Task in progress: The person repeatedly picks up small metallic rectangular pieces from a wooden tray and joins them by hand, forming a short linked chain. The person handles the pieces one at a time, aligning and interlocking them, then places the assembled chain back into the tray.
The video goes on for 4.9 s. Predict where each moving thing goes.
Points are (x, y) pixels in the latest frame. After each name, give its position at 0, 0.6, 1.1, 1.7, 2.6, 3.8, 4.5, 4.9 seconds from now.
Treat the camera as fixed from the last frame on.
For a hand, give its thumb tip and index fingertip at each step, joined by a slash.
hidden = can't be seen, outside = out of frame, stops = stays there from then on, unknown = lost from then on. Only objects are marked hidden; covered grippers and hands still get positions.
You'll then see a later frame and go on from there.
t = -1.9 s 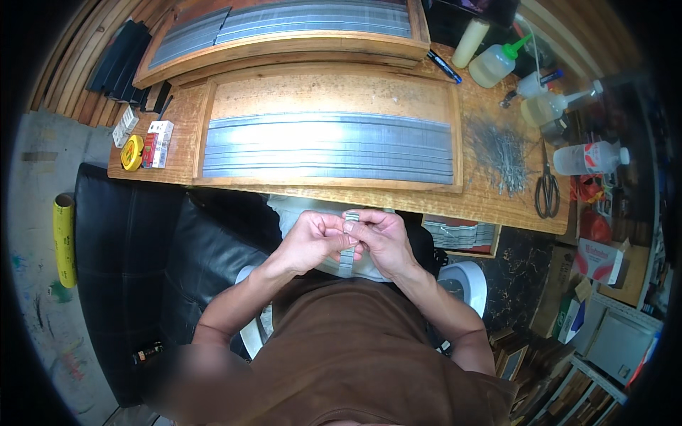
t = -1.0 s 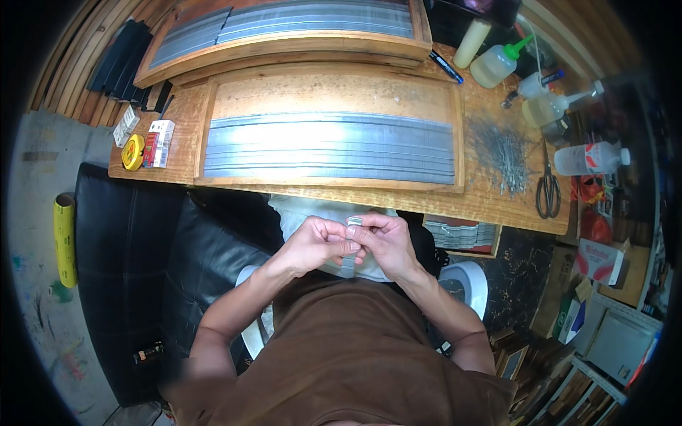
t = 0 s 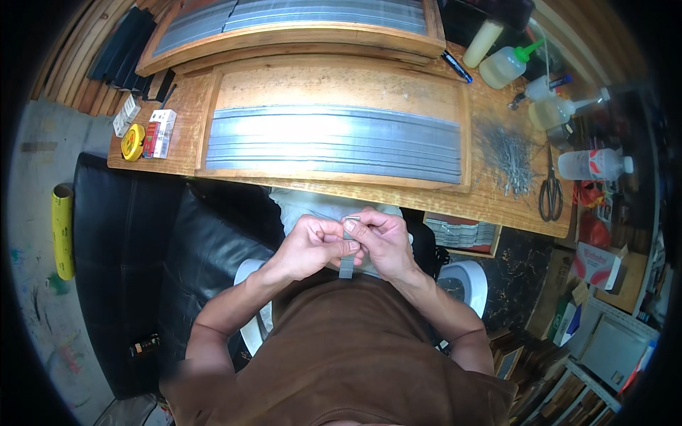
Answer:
short segmented metal strip: (348, 248) (346, 253) (342, 260) (341, 260) (321, 241) outside (257, 5) (248, 19)
left hand: (357, 245)/(363, 246) (354, 250)/(362, 247) (348, 254)/(357, 250) (348, 259)/(356, 253) (335, 245)/(341, 236) (217, 99)/(179, 62) (267, 50)/outside (260, 51)/(229, 1)
right hand: (347, 224)/(341, 223) (346, 235)/(338, 230) (340, 241)/(333, 236) (340, 246)/(335, 243) (327, 239)/(320, 228) outside outside (256, 18)/(265, 20)

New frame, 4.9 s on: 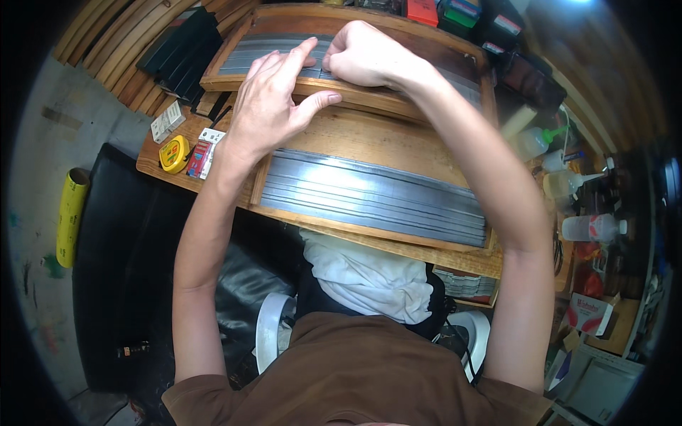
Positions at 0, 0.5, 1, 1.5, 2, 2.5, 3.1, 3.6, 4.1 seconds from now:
short segmented metal strip: (324, 62) (303, 56) hidden hidden hidden hidden hidden hidden hidden
stack of short segmented metal strips: hidden hidden hidden hidden hidden hidden (487, 223) (481, 213) (465, 219)
left hand: (337, 102)/(315, 40) (333, 101)/(288, 21) (286, 149)/(281, 125) (449, 267)/(462, 246) (464, 254)/(474, 233) (463, 252)/(474, 233) (485, 223)/(482, 209) (477, 220)/(478, 207) (451, 221)/(454, 218)
right hand: (334, 65)/(337, 67) (313, 53)/(314, 70) (379, 115)/(362, 121) (491, 151)/(488, 175) (472, 160)/(476, 176) (473, 159)/(477, 176) (498, 173)/(497, 186) (498, 200)/(494, 196) (500, 208)/(500, 196)

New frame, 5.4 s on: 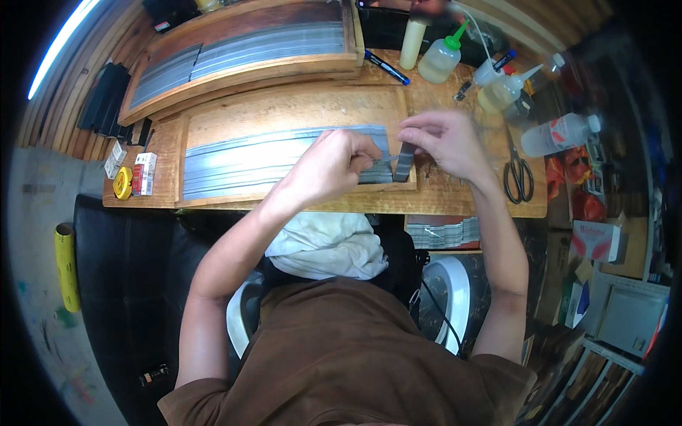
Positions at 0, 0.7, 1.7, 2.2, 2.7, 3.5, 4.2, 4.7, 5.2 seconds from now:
stack of short segmented metal strips: (404, 162) (340, 243) (340, 247) (338, 240) (337, 241) (328, 267) (319, 204) (329, 269) (328, 252)
left hand: (365, 159)/(374, 151) (334, 252)/(336, 242) (346, 251)/(348, 240) (343, 240)/(346, 234) (344, 238)/(348, 235) (335, 267)/(341, 250) (324, 207)/(332, 195) (339, 261)/(345, 264) (337, 254)/(341, 255)
right hand: (404, 131)/(400, 123) (345, 226)/(343, 216) (341, 292)/(341, 279) (336, 275)/(328, 268) (337, 278)/(334, 273) (361, 251)/(344, 224) (321, 208)/(319, 197) (332, 246)/(334, 253) (323, 239)/(321, 238)

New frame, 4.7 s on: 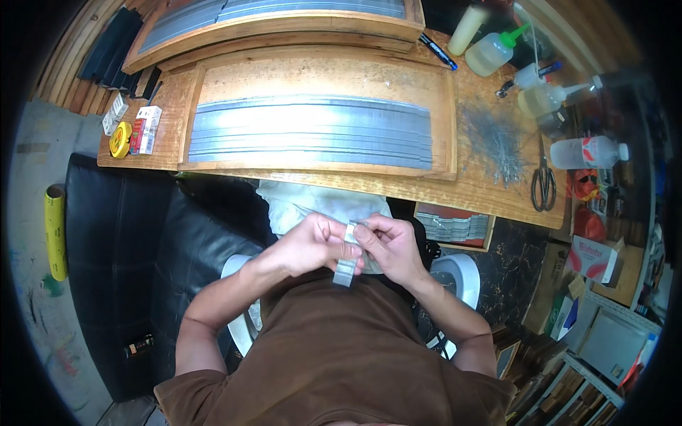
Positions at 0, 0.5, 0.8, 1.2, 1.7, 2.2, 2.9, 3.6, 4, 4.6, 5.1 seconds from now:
stack of short segmented metal strips: (347, 253) (346, 235) (334, 255) (337, 251) (341, 255) (338, 268) (344, 249) (338, 250) (334, 256) (314, 262) (304, 271)
left hand: (360, 246)/(365, 249) (356, 237)/(360, 239) (342, 250)/(346, 252) (343, 247)/(347, 248) (344, 257)/(348, 257) (349, 261)/(354, 261) (352, 248)/(359, 246) (349, 247)/(351, 249) (347, 254)/(349, 255) (324, 260)/(323, 261) (316, 271)/(312, 274)
right hand: (355, 229)/(354, 237) (343, 219)/(340, 218) (358, 221)/(365, 202) (355, 230)/(353, 210) (345, 256)/(341, 220) (349, 220)/(347, 211) (348, 236)/(349, 218) (350, 222)/(350, 215) (356, 225)/(357, 207) (350, 238)/(352, 225) (348, 253)/(322, 232)

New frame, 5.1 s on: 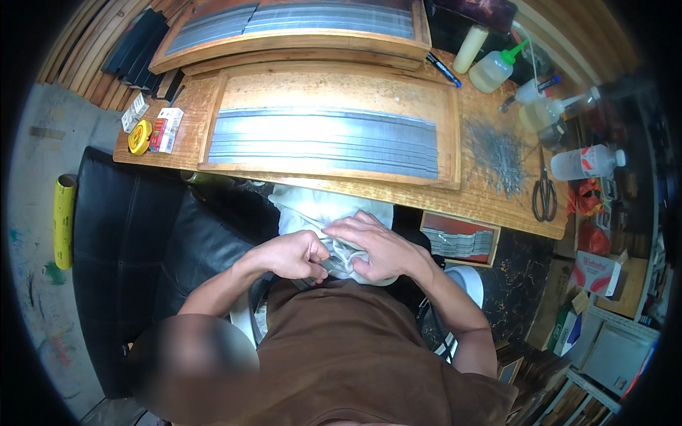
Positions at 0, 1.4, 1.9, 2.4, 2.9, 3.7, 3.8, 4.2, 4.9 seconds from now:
stack of short segmented metal strips: (312, 276) (310, 261) (314, 260) (335, 254) (348, 236) (363, 193) (360, 195) (355, 257) (347, 207)
white cloth: (337, 226) (336, 230) (337, 230) (322, 222) stops
left hand: (325, 276)/(320, 279) (322, 260)/(320, 264) (326, 258)/(327, 260) (342, 255)/(340, 260) (357, 244)/(365, 236) (366, 202)/(378, 188) (365, 200)/(375, 190) (363, 249)/(366, 254) (347, 208)/(368, 200)
right hand: (356, 259)/(332, 238) (348, 243)/(352, 238) (351, 239)/(352, 231) (342, 242)/(346, 239) (360, 229)/(360, 223) (367, 199)/(362, 184) (364, 199)/(360, 185) (355, 239)/(353, 238) (355, 214)/(352, 201)

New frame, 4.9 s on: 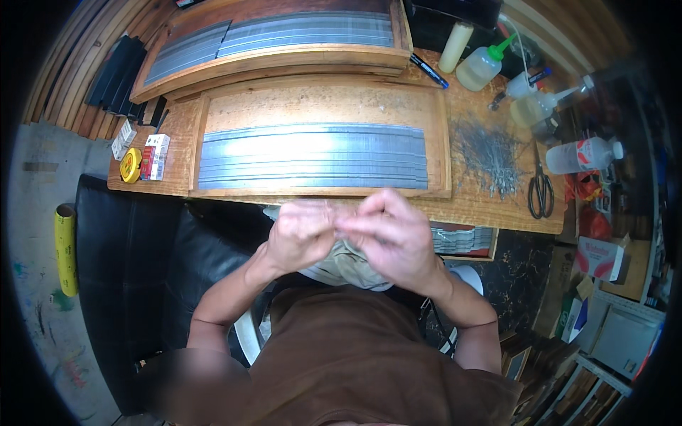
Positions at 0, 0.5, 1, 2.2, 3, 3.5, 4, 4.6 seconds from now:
stack of short segmented metal strips: (337, 226) (340, 222) (347, 268) (337, 252) (324, 259) (323, 260) (319, 255) (309, 244)
left hand: (338, 225)/(358, 217) (339, 223)/(349, 219) (355, 264)/(360, 264) (341, 255)/(346, 250) (330, 260)/(336, 252) (329, 262)/(331, 260) (323, 261)/(323, 261) (315, 249)/(319, 241)
right hand: (345, 233)/(340, 221) (341, 227)/(342, 216) (344, 250)/(341, 246) (333, 259)/(332, 248) (326, 265)/(322, 254) (322, 265)/(321, 255) (318, 260)/(318, 253) (308, 250)/(309, 241)

